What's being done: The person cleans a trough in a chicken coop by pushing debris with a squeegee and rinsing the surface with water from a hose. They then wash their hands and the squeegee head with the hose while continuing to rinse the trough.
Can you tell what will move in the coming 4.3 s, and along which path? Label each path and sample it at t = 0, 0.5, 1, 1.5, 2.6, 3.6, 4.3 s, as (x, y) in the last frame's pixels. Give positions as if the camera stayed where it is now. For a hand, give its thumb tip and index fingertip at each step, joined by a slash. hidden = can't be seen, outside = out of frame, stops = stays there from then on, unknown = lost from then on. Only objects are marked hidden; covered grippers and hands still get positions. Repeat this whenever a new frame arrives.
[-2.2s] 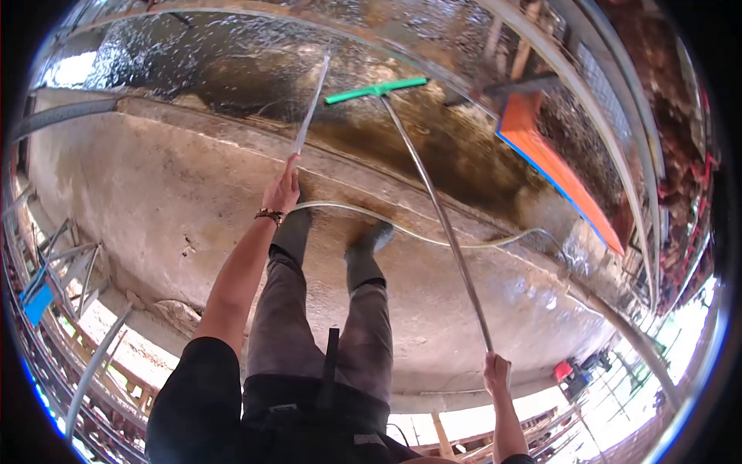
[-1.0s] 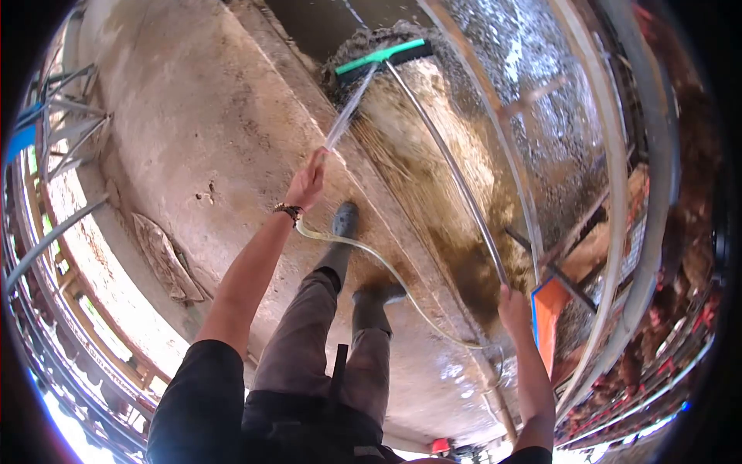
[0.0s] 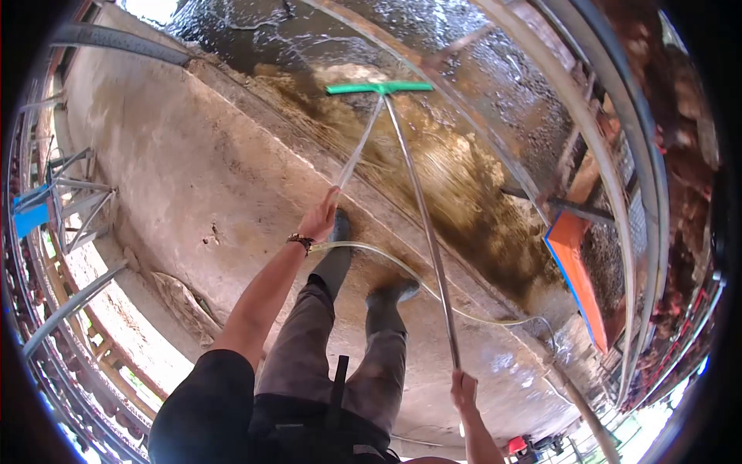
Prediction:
green squeegee with metal handle: (383, 89) (469, 225) (347, 91) (228, 27) hidden (210, 29) (388, 85)
translucent water hose: (392, 259) (436, 297) (372, 246) (327, 221) hidden (323, 226) (443, 267)
left hand: (334, 205)/(336, 187) (376, 234)/(379, 219) (305, 184)/(303, 169) (266, 173)/(264, 162) unknown
right hand: (454, 370)/(454, 383) (499, 426)/(497, 439) (495, 288)/(503, 302) (325, 142)/(342, 160) unknown

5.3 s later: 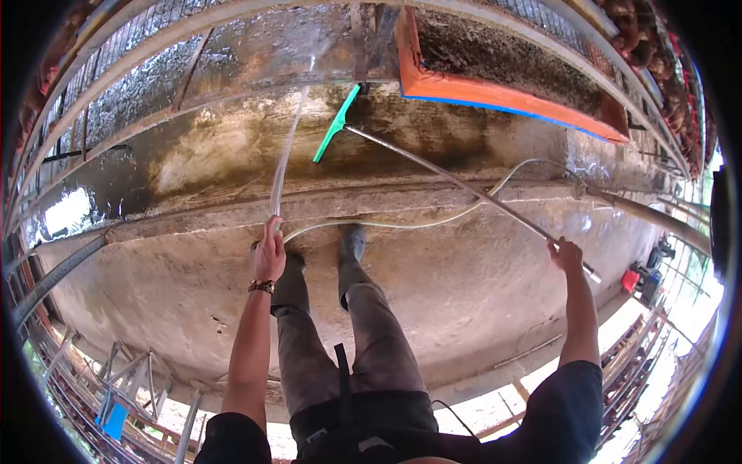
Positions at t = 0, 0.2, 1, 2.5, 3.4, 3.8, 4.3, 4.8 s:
green squeegee with metal handle: (340, 122) (339, 123) (349, 147) stops
translucent water hose: (388, 225) (386, 223) (390, 221) (258, 264) (328, 286) (340, 293) (312, 263) (312, 253)
left hand: (278, 233)/(276, 217) (275, 231)/(272, 217) (290, 224)/(289, 209) (289, 220)/(281, 202) (359, 297)/(356, 286) (315, 339)/(287, 316) (292, 315)/(275, 308) (288, 314)/(273, 306)
right hand: (547, 247)/(560, 246) (539, 248)/(552, 242) (534, 266)/(540, 254) (294, 190)/(288, 212) (384, 186)/(388, 197) (380, 201)/(383, 209) (369, 173)/(370, 184) (361, 153)/(365, 164)

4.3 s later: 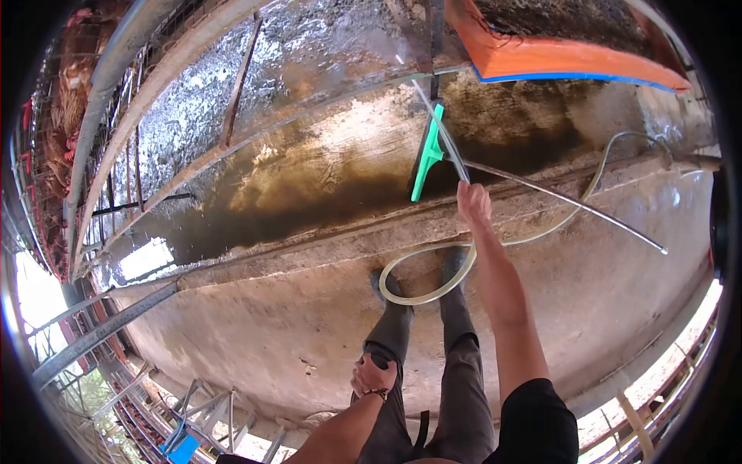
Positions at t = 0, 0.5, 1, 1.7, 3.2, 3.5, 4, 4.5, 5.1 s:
translucent water hose: (412, 300) (411, 289) (408, 296) (398, 295) (386, 300) (381, 301) (375, 304) (369, 307) (360, 321)
right hand: (466, 181)/(469, 195) (451, 159)/(458, 171) (421, 168)/(431, 177) (400, 170)/(412, 177) (374, 182)/(386, 188) (361, 186)/(373, 191) (346, 199)/(358, 200) (330, 212)/(341, 213) (327, 234)/(333, 235)

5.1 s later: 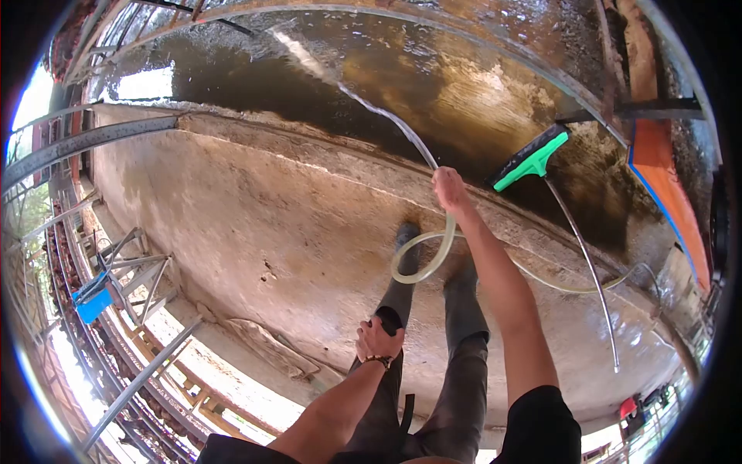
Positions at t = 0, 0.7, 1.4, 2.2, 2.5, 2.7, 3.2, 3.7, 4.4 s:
translucent water hose: (412, 278) (461, 314) (488, 324) (504, 309) (501, 328) (495, 348) (490, 358) (494, 376) (486, 378)
left hand: (397, 331)/(379, 324) (403, 151)/(410, 159) (430, 64)/(431, 70) (345, 244)/(338, 225) (408, 346)/(399, 326) (398, 324)/(385, 308) (399, 355)/(380, 332) (396, 220)/(396, 212) (400, 103)/(407, 95)
right hand: (433, 170)/(436, 175) (482, 220)/(471, 230) (484, 223)/(482, 240) (587, 210)/(573, 226) (580, 235)/(565, 251) (559, 250)/(548, 269) (548, 252)/(539, 274) (533, 271)/(529, 293) (493, 273)/(492, 284)

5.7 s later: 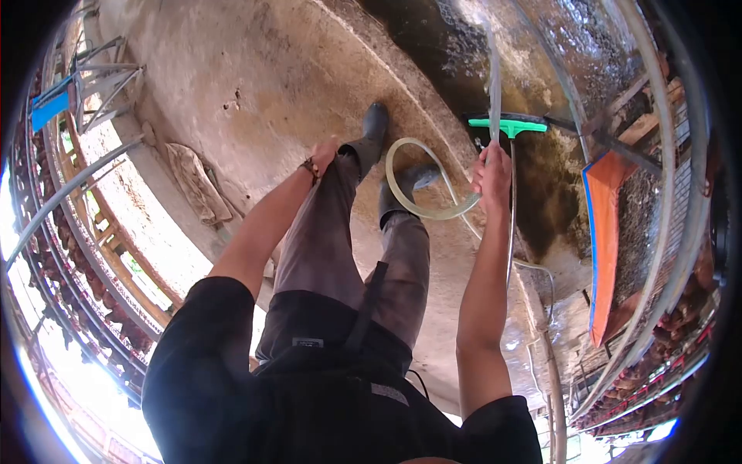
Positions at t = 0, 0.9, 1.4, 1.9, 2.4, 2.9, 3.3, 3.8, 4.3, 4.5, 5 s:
translucent water hose: (428, 213) (437, 205) (452, 221) (444, 230) (430, 228) (440, 224) (432, 207) (435, 237) (470, 258) (508, 302) (546, 366)
left hand: (339, 137)/(339, 152) (480, 12)/(469, 21) outside/(511, 4) (319, 109)/(309, 102) (312, 127)/(312, 125) (419, 223)/(422, 214) (419, 217)/(404, 211) (412, 264)/(387, 252) (462, 301)/(401, 287) (510, 359)/(458, 331) (535, 419)/(509, 387)
right hand: (497, 141)/(486, 159) (473, 118)/(464, 138) (521, 157)/(509, 169) (522, 184)/(521, 189) (504, 178)/(501, 185) (508, 154)/(500, 164) (488, 124)/(482, 137) (497, 123)/(496, 139) (535, 138)/(532, 152) (561, 180)/(552, 192) (610, 281)/(597, 287)

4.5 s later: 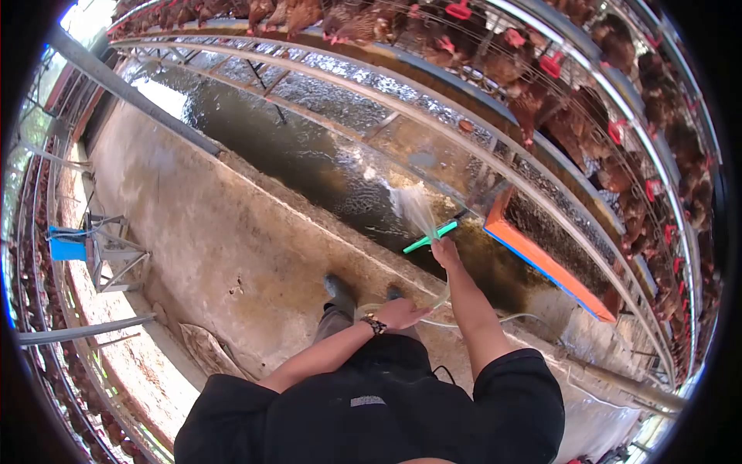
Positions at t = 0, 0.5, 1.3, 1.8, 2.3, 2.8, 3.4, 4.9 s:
translucent water hose: (436, 305) (491, 322) (495, 314) (488, 311) (467, 311) (460, 314) (449, 312) (449, 307)
left hand: (432, 310)/(405, 320) (488, 335)/(457, 333) (484, 332)/(456, 328) (469, 332)/(437, 330) (443, 334)/(418, 335) (434, 335)/(405, 338) (420, 334)/(396, 337) (418, 332)/(398, 336)
right hand: (434, 238)/(438, 248) (498, 257)/(496, 267) (494, 248)/(494, 264) (497, 243)/(494, 255) (480, 254)/(477, 259) (472, 255)/(469, 260) (474, 256)/(468, 265) (462, 252)/(462, 256)

